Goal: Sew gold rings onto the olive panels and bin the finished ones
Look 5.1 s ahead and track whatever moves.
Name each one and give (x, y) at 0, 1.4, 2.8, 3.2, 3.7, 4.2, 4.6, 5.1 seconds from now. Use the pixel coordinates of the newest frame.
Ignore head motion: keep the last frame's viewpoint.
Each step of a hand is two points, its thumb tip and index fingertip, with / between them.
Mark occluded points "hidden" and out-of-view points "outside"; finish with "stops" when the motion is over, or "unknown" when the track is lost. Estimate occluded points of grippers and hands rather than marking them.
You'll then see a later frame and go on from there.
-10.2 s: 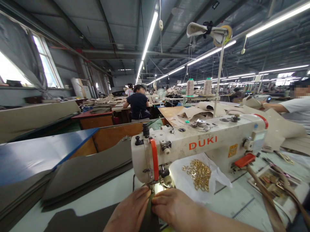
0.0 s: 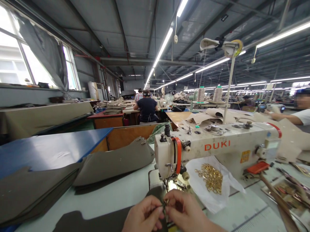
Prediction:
olive fabric panel: hidden (115, 226) (117, 223) (116, 222) (117, 226) outside outside outside
gold ring with olive tab: (164, 205) (162, 210) (164, 208) (164, 207) (166, 212) (160, 210) (164, 210) (166, 207)
right hand: (167, 210)/(163, 209) (160, 228)/(164, 207) (164, 214)/(167, 212) (164, 213)/(167, 207) (171, 216)/(170, 219) (164, 211)/(166, 211) (166, 210)/(166, 214) (171, 208)/(167, 210)

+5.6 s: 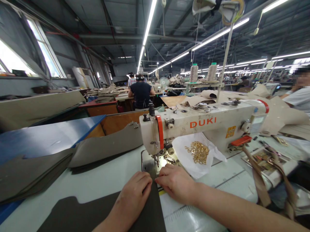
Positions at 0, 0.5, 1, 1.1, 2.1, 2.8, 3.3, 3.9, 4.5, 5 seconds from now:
olive fabric panel: (107, 210) (107, 210) (110, 205) (110, 203) (111, 203) (110, 204) (110, 202) (122, 181) (123, 177) (122, 180)
gold ring with olive tab: (154, 180) (156, 179) (156, 181) (154, 182) (154, 182) (154, 181) (154, 178) (157, 164) stops
left hand: (148, 181)/(153, 187) (150, 181)/(154, 187) (148, 182)/(153, 188) (148, 182)/(153, 188) (150, 179)/(155, 185) (150, 181)/(154, 185) (148, 180)/(155, 182) (152, 163)/(158, 166) stops
right hand: (160, 183)/(158, 186) (162, 189)/(160, 188) (157, 202)/(161, 198) (156, 200)/(159, 198) (156, 200)/(156, 200) (156, 195)/(157, 195) (157, 193)/(159, 192) (160, 176)/(161, 177) stops

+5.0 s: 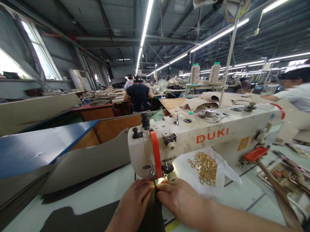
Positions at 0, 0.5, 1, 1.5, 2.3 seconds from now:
olive fabric panel: (107, 217) (105, 223) (105, 225) (104, 223) (109, 210)
left hand: (150, 187)/(156, 189) (150, 187)/(157, 190) (149, 188)/(157, 190) (145, 194)/(156, 190) (147, 192)/(158, 188)
right hand: (160, 202)/(160, 203) (160, 202)/(159, 202) (158, 206)/(159, 205) (158, 213)/(158, 211) (158, 209)/(160, 207)

